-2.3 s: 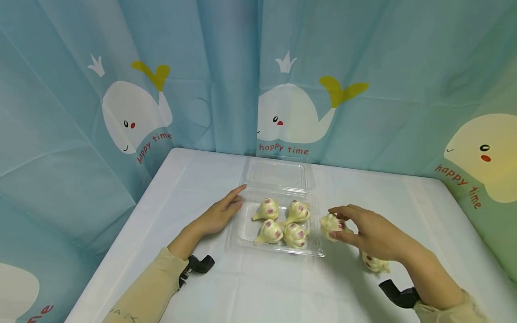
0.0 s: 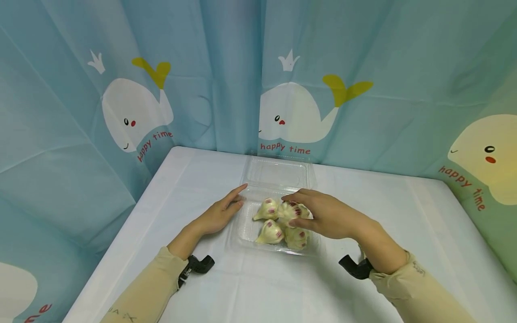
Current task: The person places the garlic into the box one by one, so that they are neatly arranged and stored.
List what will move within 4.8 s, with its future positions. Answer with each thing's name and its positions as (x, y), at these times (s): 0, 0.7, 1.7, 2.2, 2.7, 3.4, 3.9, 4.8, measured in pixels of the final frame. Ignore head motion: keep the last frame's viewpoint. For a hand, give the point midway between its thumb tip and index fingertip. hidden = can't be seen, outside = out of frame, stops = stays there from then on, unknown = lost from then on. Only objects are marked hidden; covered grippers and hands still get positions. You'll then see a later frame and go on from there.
white garlic bulb with purple marks: (288, 213) (274, 213) (256, 219) (251, 223) (250, 225) (250, 229) stops
right hand: (296, 213) (283, 215) (265, 220) (261, 224) (260, 224) (260, 228) (260, 226) (269, 218)

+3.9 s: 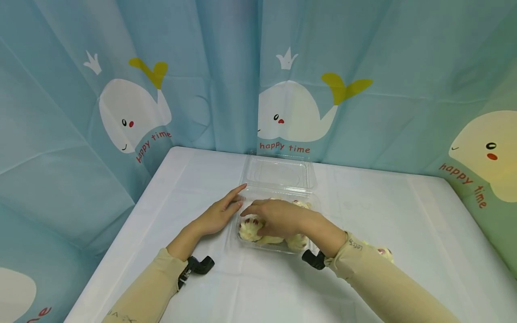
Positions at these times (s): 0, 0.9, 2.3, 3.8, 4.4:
right hand: (260, 226) (268, 218) (304, 212) (337, 218) (344, 221)

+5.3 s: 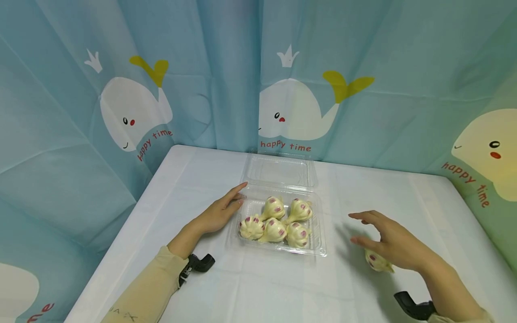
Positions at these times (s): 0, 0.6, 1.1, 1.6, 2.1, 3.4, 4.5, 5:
white garlic bulb with purple marks: (378, 259) (378, 259) (378, 259) (377, 255) (375, 255) (367, 247) (353, 228) (345, 221)
right hand: (360, 228) (369, 233) (375, 239) (380, 244) (380, 248) (371, 243) (358, 227) (352, 222)

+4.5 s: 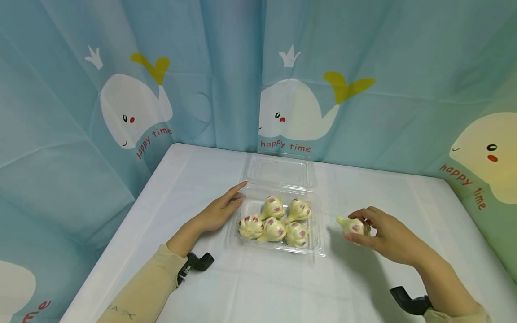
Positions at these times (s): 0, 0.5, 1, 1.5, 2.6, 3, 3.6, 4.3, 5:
white garlic bulb with purple marks: (354, 228) (347, 221) (340, 214) (331, 210) (308, 208) (300, 208) (287, 207) (273, 205) (264, 203)
right hand: (357, 228) (351, 222) (344, 215) (332, 212) (311, 211) (304, 210) (290, 210) (277, 206) (267, 207)

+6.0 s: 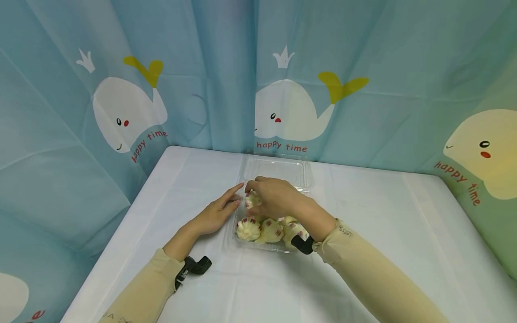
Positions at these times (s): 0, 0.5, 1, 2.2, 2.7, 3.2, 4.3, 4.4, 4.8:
left hand: (251, 193) (251, 192) (251, 192) (249, 190) (248, 188) (250, 184) stops
right hand: (257, 206) (253, 205) (253, 207) (260, 196) (283, 187) (308, 182) (325, 191) stops

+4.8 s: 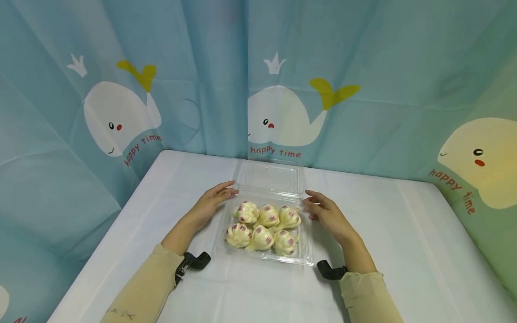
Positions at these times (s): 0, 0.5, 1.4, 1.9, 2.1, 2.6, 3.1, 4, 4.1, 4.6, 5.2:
clear plastic box's hinged lid: (270, 177) (270, 172) (272, 161) (275, 163) (274, 166) (274, 184) (267, 212) (264, 223) stops
left hand: (242, 188) (242, 188) (242, 187) (241, 187) (241, 188) (242, 190) (240, 191) (241, 191) (241, 191) (240, 190) (228, 205)

